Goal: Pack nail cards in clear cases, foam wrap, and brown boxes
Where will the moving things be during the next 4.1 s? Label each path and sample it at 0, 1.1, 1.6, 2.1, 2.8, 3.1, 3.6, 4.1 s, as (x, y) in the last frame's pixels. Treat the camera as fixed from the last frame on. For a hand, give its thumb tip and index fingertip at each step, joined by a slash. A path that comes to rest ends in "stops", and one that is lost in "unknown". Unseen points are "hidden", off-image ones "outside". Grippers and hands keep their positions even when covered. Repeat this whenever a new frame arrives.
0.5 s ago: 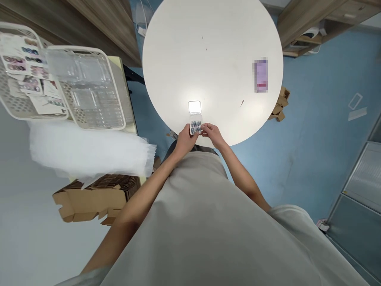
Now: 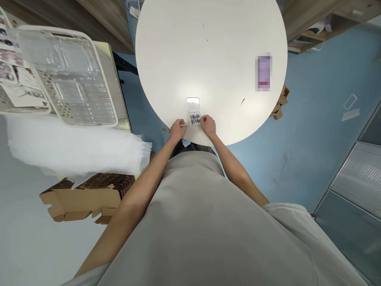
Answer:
small clear plastic hinged case: (194, 114) (190, 129) (186, 128) (187, 128) (208, 90) (208, 87) (206, 92) (206, 92)
white card with dark press-on nails: (195, 119) (191, 133) (186, 129) (187, 129) (208, 90) (208, 87) (206, 92) (206, 92)
white foam wrap sheet: (77, 149) (77, 149) (77, 149) (77, 149) (77, 149) (77, 149) (77, 149) (67, 149)
left hand: (186, 127)/(184, 120) (185, 129)/(187, 121) (184, 131)/(179, 111) (187, 132)/(180, 114) (166, 149)/(163, 145) (156, 160)/(153, 156) (137, 153)/(125, 147) (127, 152)/(118, 144)
right hand: (202, 119)/(200, 121) (197, 128)/(195, 121) (191, 130)/(194, 115) (189, 131)/(193, 126) (209, 90)/(211, 92) (213, 94)/(215, 92) (187, 123)/(191, 122) (170, 149)/(175, 145)

